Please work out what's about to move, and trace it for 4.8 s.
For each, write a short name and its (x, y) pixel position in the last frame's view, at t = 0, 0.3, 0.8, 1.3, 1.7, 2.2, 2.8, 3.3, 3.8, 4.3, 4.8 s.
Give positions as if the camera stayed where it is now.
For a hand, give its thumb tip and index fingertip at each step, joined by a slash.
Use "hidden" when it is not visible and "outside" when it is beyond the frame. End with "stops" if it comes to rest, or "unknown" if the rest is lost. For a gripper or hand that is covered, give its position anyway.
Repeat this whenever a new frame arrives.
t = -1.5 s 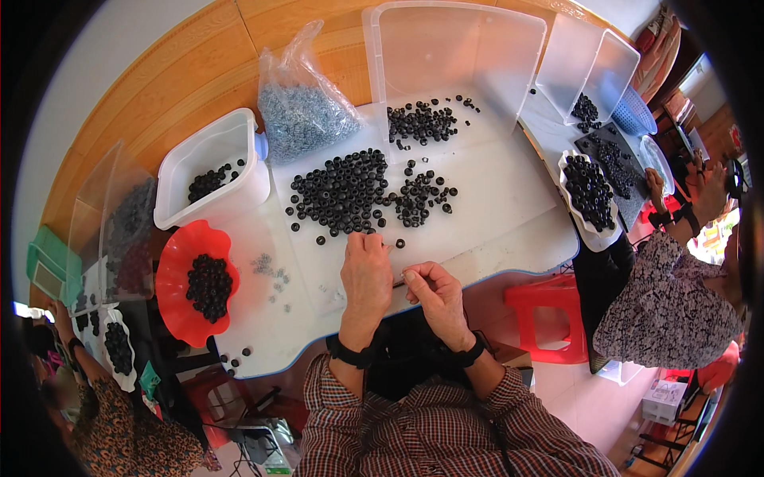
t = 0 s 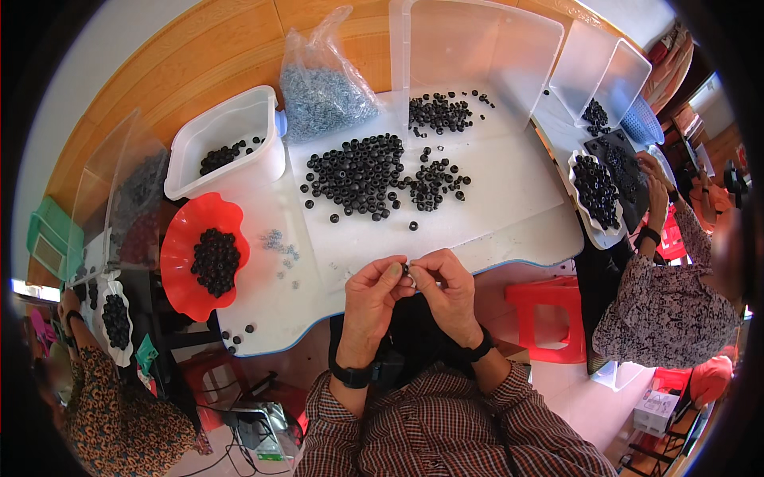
round black plastic bead: (406, 271) (402, 273) (397, 276) (392, 279) (391, 277) (393, 279) (394, 278) (393, 277) (391, 278) (393, 272) (388, 270)
small black plastic ring insert: hidden hidden hidden hidden hidden hidden (428, 206) (430, 223) (420, 238) (406, 257) (394, 268)
left hand: (394, 266)/(403, 258) (394, 266)/(402, 257) (392, 278)/(402, 270) (380, 274)/(392, 266) (382, 274)/(392, 265) (382, 274)/(394, 266) (382, 274)/(393, 265) (380, 274)/(391, 265) (379, 274)/(390, 266) (378, 269)/(391, 260) (372, 267)/(386, 259)
right hand: (418, 270)/(418, 266) (414, 269)/(415, 266) (408, 285)/(411, 281) (404, 278)/(402, 276) (404, 271)/(406, 270) (444, 214)/(440, 206) (436, 214)/(435, 208) (438, 228)/(437, 220) (436, 230)/(431, 225) (413, 259)/(405, 251) (401, 272)/(395, 262)

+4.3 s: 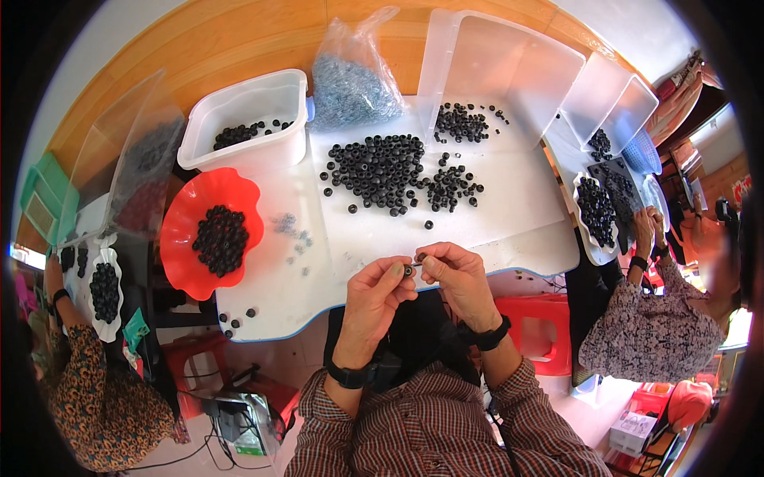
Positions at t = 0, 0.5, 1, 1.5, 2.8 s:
small black plastic ring insert: (421, 258) (411, 266) (409, 266) (409, 268) hidden
left hand: (394, 266)/(406, 259) (389, 264)/(403, 257) (388, 265)/(400, 258) (389, 269)/(398, 257) (387, 278)/(391, 264)
right hand: (429, 260)/(421, 252) (417, 271)/(413, 261) (414, 271)/(410, 261) (413, 273)/(410, 262) (405, 283)/(406, 272)

